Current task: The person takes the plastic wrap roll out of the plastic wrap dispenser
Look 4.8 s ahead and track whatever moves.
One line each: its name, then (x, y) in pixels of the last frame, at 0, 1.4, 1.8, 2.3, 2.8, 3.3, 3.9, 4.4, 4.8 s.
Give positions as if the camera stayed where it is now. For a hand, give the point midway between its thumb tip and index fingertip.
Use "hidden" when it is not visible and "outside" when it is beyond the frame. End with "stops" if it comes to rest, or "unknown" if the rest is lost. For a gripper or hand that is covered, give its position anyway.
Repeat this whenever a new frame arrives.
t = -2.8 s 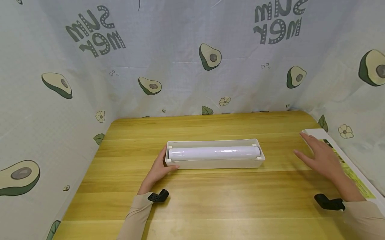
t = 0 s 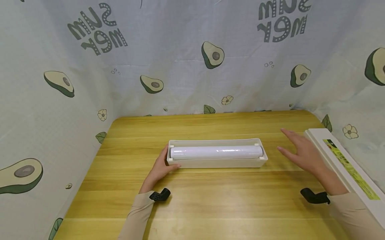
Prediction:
right hand: (288, 138) (277, 139) (274, 139) (270, 139) (266, 139) (260, 140) (252, 145) (246, 147) (243, 149)

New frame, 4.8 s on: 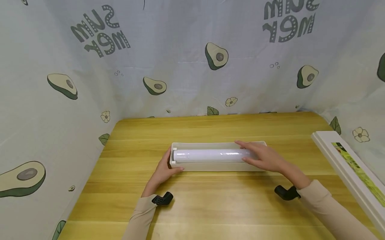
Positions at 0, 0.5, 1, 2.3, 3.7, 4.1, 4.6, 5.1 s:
white plastic wrap roll: (220, 155) (220, 155) (219, 156) (220, 147) (240, 145) (247, 146) (253, 146) (257, 147)
right hand: (247, 152) (243, 154) (241, 156) (247, 150) (269, 152) (276, 153) (281, 154) (286, 157)

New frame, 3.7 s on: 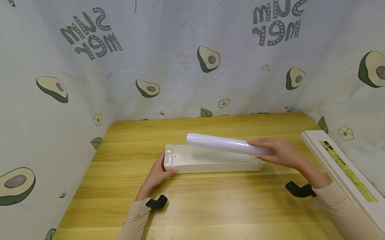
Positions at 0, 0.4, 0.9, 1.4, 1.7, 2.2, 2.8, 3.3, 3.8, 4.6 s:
white plastic wrap roll: (233, 145) (239, 146) (245, 146) (249, 147) (251, 147) (258, 147) (262, 147) (269, 145) (275, 147) (288, 150)
right hand: (261, 151) (267, 152) (271, 153) (277, 156) (280, 156) (286, 158) (291, 158) (297, 158) (304, 161) (315, 164)

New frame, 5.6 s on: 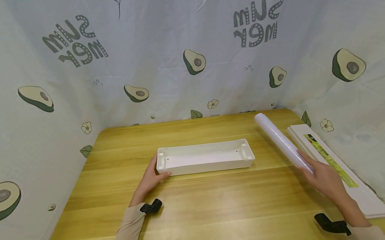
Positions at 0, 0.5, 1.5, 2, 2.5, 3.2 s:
white plastic wrap roll: (284, 144) (289, 146) (294, 150) stops
right hand: (307, 158) (312, 160) (314, 163) (317, 164) (315, 168) (308, 165)

